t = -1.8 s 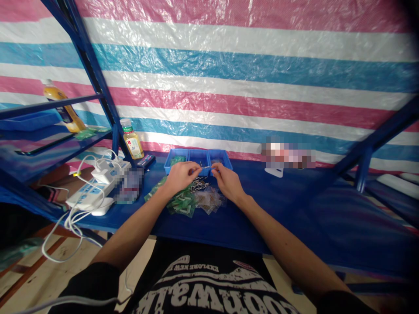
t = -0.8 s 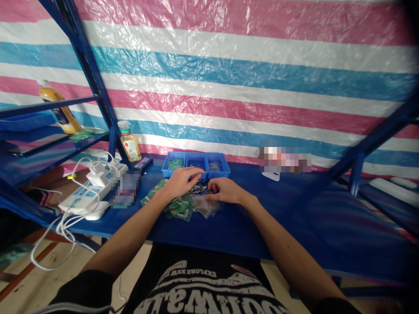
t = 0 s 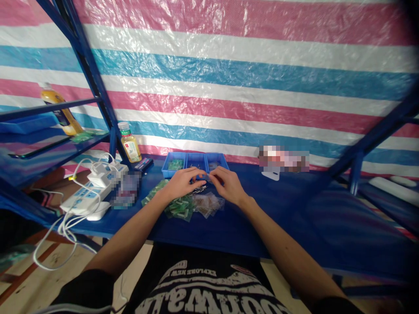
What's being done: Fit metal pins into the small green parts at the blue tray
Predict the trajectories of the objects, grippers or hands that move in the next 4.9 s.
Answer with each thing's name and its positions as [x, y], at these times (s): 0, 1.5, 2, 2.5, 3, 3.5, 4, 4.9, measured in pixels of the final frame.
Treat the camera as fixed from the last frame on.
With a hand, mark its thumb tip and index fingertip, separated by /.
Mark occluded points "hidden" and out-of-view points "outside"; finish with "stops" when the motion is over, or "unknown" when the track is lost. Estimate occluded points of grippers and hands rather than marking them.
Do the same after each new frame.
left hand: [205, 182]/[207, 176] [204, 183]/[202, 184] [204, 184]/[201, 187] [202, 179]/[208, 178] [203, 179]/[199, 180] [205, 183]/[203, 182] [203, 182]/[200, 184] [203, 180]/[202, 181]
right hand: [211, 177]/[208, 180] [203, 183]/[207, 187] [205, 182]/[205, 183] stops

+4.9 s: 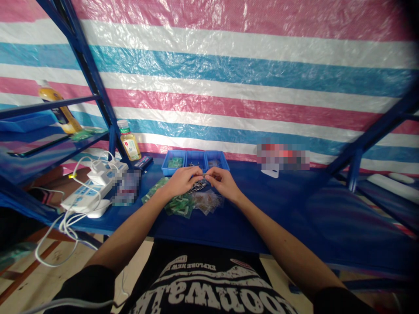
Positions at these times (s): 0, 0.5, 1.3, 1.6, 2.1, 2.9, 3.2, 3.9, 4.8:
small clear bag of brownish parts: [204, 176] [203, 176] [206, 175] [213, 162] stops
small bag of green parts: hidden hidden hidden hidden hidden [200, 185] [207, 175] stops
left hand: [203, 178]/[202, 178] [199, 173]/[205, 168] [204, 178]/[202, 181] [202, 175]/[201, 179] [199, 172]/[201, 175] [197, 167]/[201, 171] [205, 181]/[200, 178] [202, 177]/[198, 179] [205, 180]/[197, 181]
right hand: [204, 177]/[206, 178] [208, 172]/[210, 171] [207, 175]/[211, 169] [217, 164]/[217, 163] [204, 179]/[204, 180] [203, 181]/[202, 184] [212, 169]/[214, 172] [203, 178]/[206, 179] [205, 176]/[208, 179]

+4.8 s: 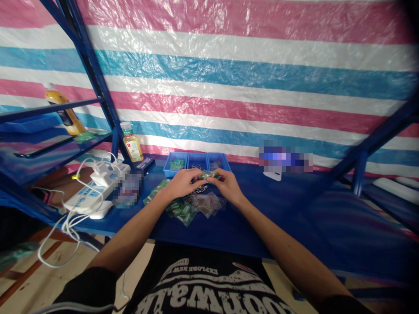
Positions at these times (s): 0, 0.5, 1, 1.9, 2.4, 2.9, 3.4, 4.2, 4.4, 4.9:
small bag of green parts: [206, 176] [207, 176] [208, 175] [205, 179] [206, 179] [179, 160] [179, 165] [177, 163] stops
left hand: [207, 182]/[199, 183] [205, 181]/[198, 183] [205, 180]/[205, 173] [207, 182]/[202, 182] [203, 178]/[207, 177] [177, 158]/[179, 156] [186, 162]/[189, 163] [202, 180]/[203, 182] [201, 180]/[204, 182] [204, 180]/[205, 178]
right hand: [207, 178]/[210, 181] [205, 181]/[209, 182] [205, 180]/[210, 180] [207, 177]/[208, 178] [211, 171]/[212, 175] [213, 168]/[208, 177] [207, 184]/[207, 185] [208, 188]/[208, 188] [208, 188]/[208, 189] [209, 182]/[208, 184]

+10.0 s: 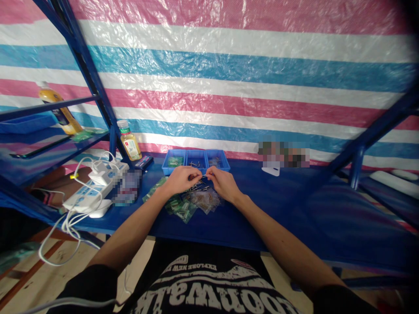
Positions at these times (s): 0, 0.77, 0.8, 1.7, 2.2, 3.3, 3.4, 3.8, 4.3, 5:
small metal pin: [204, 176] [204, 175] [204, 175] [199, 167] hidden hidden hidden hidden hidden hidden
small metal pin: hidden hidden hidden hidden [204, 185] [204, 179] stops
left hand: [201, 177]/[201, 179] [201, 176]/[201, 179] [201, 176]/[201, 179] [196, 170]/[199, 167] [199, 174]/[202, 172] [202, 180]/[203, 181] stops
right hand: [209, 176]/[207, 177] [209, 175]/[207, 175] [209, 175]/[208, 175] [207, 184]/[209, 184] [206, 184]/[208, 186] [206, 178]/[206, 180] stops

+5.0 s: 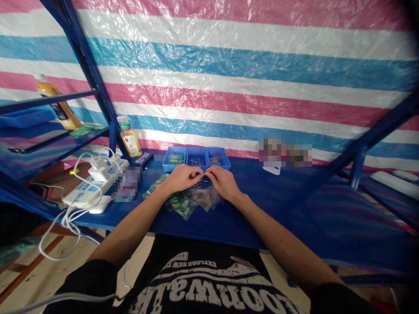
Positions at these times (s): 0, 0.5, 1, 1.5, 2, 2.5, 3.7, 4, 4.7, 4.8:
small metal pin: [204, 174] [204, 174] [204, 174] [205, 173] [204, 174] [204, 173] [204, 174] [204, 174] [192, 156] hidden
left hand: [201, 176]/[201, 178] [200, 176]/[200, 178] [200, 177]/[200, 178] [200, 176]/[200, 178] [200, 175]/[201, 177] [200, 175]/[200, 177] [202, 177]/[202, 179] [202, 177]/[201, 180] [190, 161]/[189, 159] [190, 162]/[189, 156]

